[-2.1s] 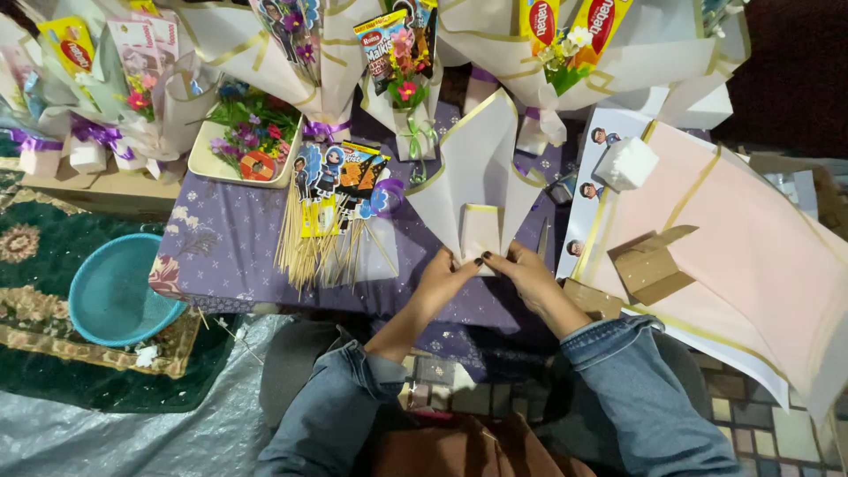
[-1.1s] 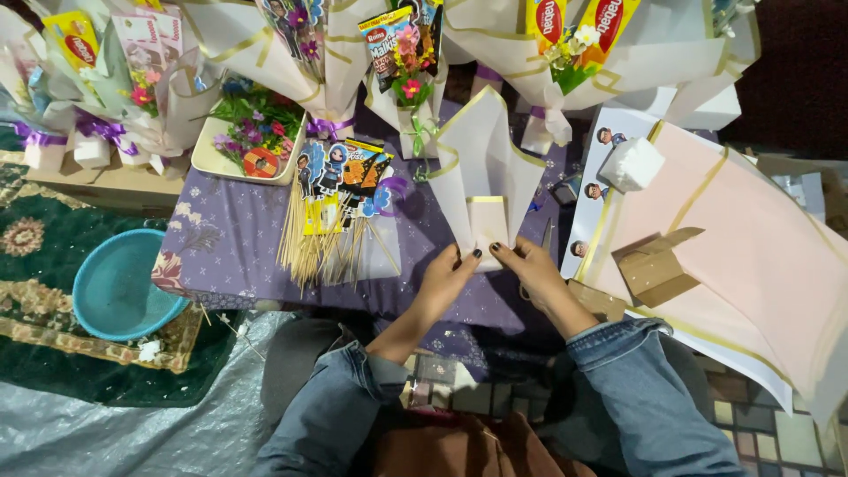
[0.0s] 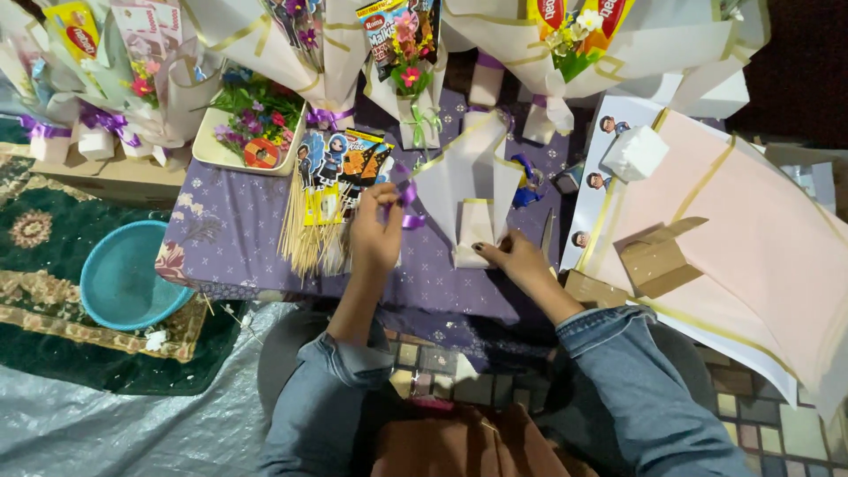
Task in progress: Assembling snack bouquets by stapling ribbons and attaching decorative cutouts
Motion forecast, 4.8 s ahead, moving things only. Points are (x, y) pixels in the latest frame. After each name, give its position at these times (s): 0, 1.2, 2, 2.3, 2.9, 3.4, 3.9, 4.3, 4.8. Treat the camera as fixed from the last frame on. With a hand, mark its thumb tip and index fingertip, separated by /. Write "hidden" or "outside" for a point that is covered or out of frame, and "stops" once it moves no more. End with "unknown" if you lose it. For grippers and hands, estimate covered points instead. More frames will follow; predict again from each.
purple satin ribbon strip: (409, 201) (475, 276) (480, 247) (480, 246) (483, 241) (485, 247) stops
left hand: (406, 208)/(399, 194) (454, 277)/(451, 279) (456, 247)/(452, 247) (456, 247)/(453, 248) (455, 248)/(452, 250) (453, 250)/(451, 253) stops
right hand: (477, 249)/(499, 247) (500, 271)/(502, 277) (505, 244)/(508, 249) (507, 242)/(509, 248) (515, 236)/(518, 240) (520, 243)/(521, 248) (520, 244)/(521, 249) (517, 245)/(520, 249) (515, 249)/(519, 252)

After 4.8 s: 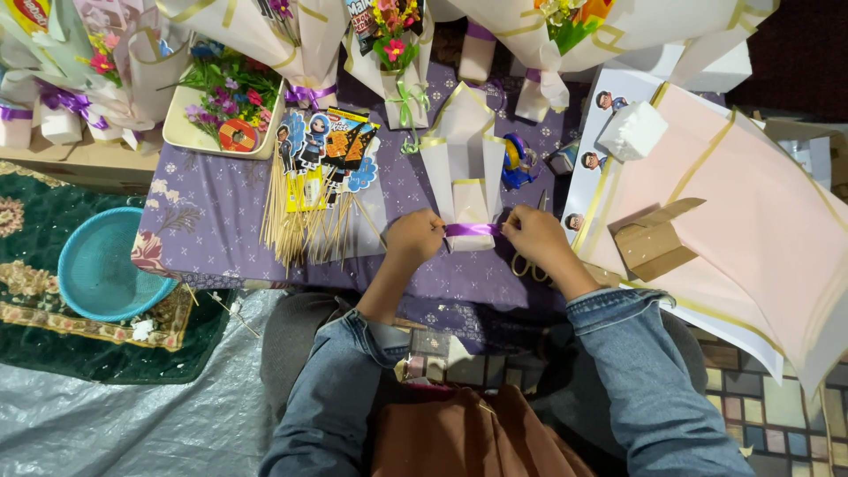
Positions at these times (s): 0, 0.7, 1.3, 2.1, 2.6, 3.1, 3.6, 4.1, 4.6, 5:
white gold-edged paper bouquet wrapper: (465, 168) (467, 170) (466, 169) (466, 165) (468, 155) (454, 163) (468, 156) (492, 115) (482, 128) (487, 131)
purple satin ribbon strip: (470, 229) (471, 231) (472, 230) (476, 225) (475, 211) (473, 223) (485, 233) (498, 211) stops
left hand: (438, 228)/(441, 228) (440, 228)/(441, 234) (443, 231)/(446, 233) (450, 232)/(448, 229) (449, 218)/(448, 215) (447, 237)/(447, 233) (458, 241)/(455, 236) (466, 212)/(462, 207) (474, 210)/(471, 202) (473, 205)/(474, 193)
right hand: (507, 229)/(512, 232) (503, 232)/(507, 235) (502, 231)/(506, 234) (498, 231)/(503, 236) (499, 218)/(497, 221) (503, 223)/(503, 221) (510, 230)/(515, 228) (526, 206)/(531, 208) stops

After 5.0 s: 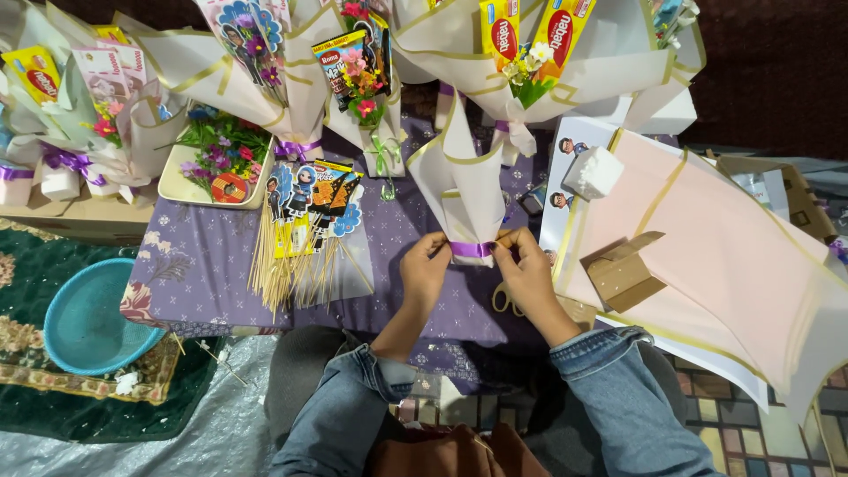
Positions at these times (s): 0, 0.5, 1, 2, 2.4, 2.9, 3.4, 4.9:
white gold-edged paper bouquet wrapper: (458, 183) (463, 175) (455, 173) (444, 168) (446, 165) (447, 169) (442, 166) (449, 173)
left hand: (451, 248)/(453, 236) (488, 260)/(462, 243) (479, 258)/(470, 245) (472, 258)/(469, 256) (475, 257)/(471, 257) (476, 256)/(470, 257) (472, 258)/(470, 256) (474, 263)/(467, 260)
right hand: (499, 249)/(500, 252) (491, 249)/(497, 253) (487, 251)/(488, 251) (497, 243)/(518, 222) (503, 243)/(503, 239) (483, 255)/(491, 246) (491, 245)/(496, 244) (488, 255)/(487, 255)

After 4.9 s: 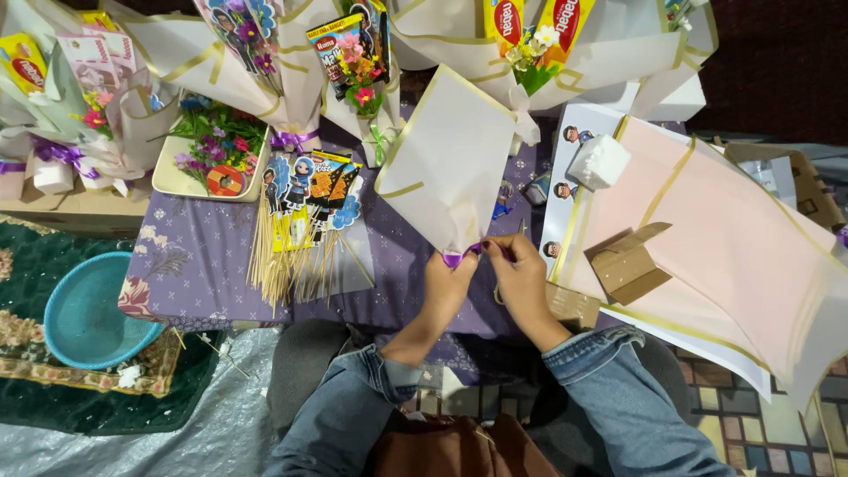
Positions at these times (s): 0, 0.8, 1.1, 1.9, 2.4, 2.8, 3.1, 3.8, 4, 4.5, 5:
white gold-edged paper bouquet wrapper: (448, 163) (434, 153) (439, 155) (442, 158) (442, 154) (438, 157) stops
purple satin ribbon strip: (460, 254) (462, 247) (464, 246) (477, 252) (473, 250) (465, 249) stops
left hand: (474, 255)/(467, 253) (471, 249)/(466, 242) (476, 249)/(472, 239) (484, 259)/(479, 242) (482, 257)/(477, 235) (479, 253)/(470, 236) stops
right hand: (488, 248)/(487, 247) (512, 236)/(507, 236) (502, 232)/(506, 230) (493, 237)/(498, 236) (491, 248)/(495, 236) (495, 246)/(490, 245) (495, 246)/(488, 250) stops

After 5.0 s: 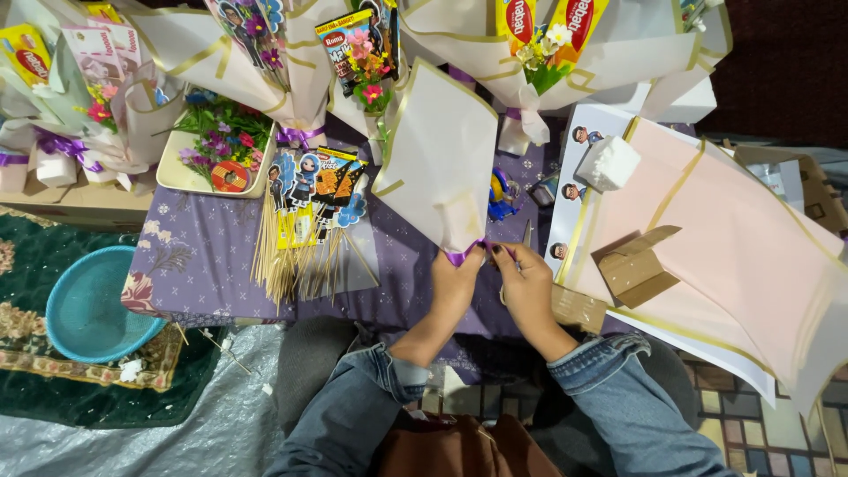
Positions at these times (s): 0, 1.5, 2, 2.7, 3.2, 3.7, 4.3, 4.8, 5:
white gold-edged paper bouquet wrapper: (440, 159) (443, 166) (442, 163) (440, 159) (437, 162) (437, 164) (431, 174) (430, 182) (414, 192)
purple satin ribbon strip: (464, 253) (471, 256) (469, 252) (462, 252) (457, 256) (465, 255) (476, 256) stops
left hand: (482, 249)/(471, 241) (480, 255)/(476, 243) (476, 252)/(468, 250) (477, 248)/(467, 244) (477, 249)/(467, 246) (480, 247)/(475, 240) (466, 245)/(461, 227) stops
right hand: (499, 251)/(491, 255) (496, 250)/(492, 259) (499, 250)/(494, 257) (503, 249)/(497, 255) (491, 254)/(486, 259) (491, 253)/(486, 260) (486, 257)/(479, 254) (489, 258)/(480, 258) (482, 271)/(476, 248)

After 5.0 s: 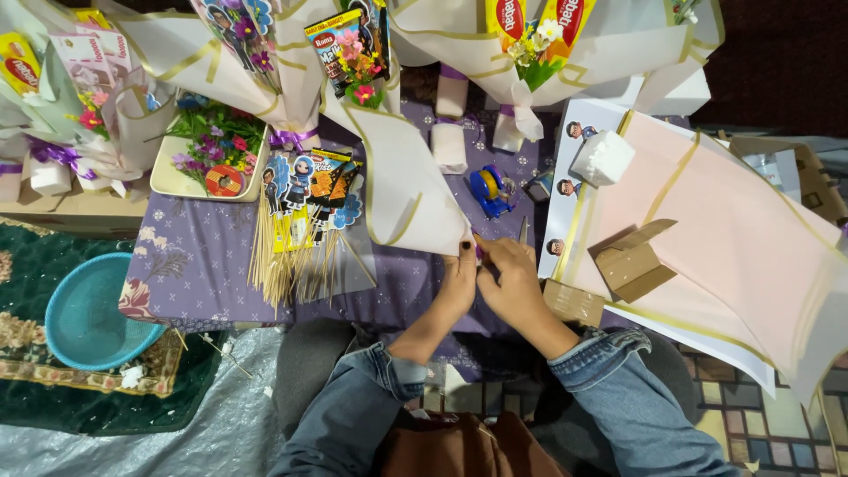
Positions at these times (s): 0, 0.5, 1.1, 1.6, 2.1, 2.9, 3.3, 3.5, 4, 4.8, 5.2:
white gold-edged paper bouquet wrapper: (411, 189) (412, 193) (417, 194) (443, 162) (431, 169) (396, 166) (389, 158) (394, 154) (374, 150) (468, 115) (503, 127)
purple satin ribbon strip: (479, 250) (480, 247) (482, 244) (479, 238) (471, 243) (439, 231) (438, 224) (444, 221) (427, 208) (477, 206) (478, 214)
blue tape dispenser: (490, 191) (490, 191) (490, 191) (490, 191) (490, 191) (490, 191) (490, 182) (490, 181) (452, 236) (478, 248) (489, 253)
left hand: (469, 243)/(455, 224) (475, 243)/(458, 229) (473, 237)/(461, 241) (485, 241)/(478, 227) (488, 245)/(482, 232) (454, 229)/(442, 223) (455, 217)/(442, 214) (459, 219)/(447, 213) (442, 207)/(432, 203) (492, 215)/(480, 199) (496, 216)/(477, 205)
right hand: (481, 268)/(474, 244) (472, 271)/(473, 239) (472, 256)/(484, 235) (491, 243)/(498, 238) (493, 246)/(490, 239) (504, 226)/(507, 209) (489, 216)/(517, 204) (489, 211)/(513, 201) (466, 265)/(480, 245) (470, 253)/(481, 250) (470, 249)/(478, 246)

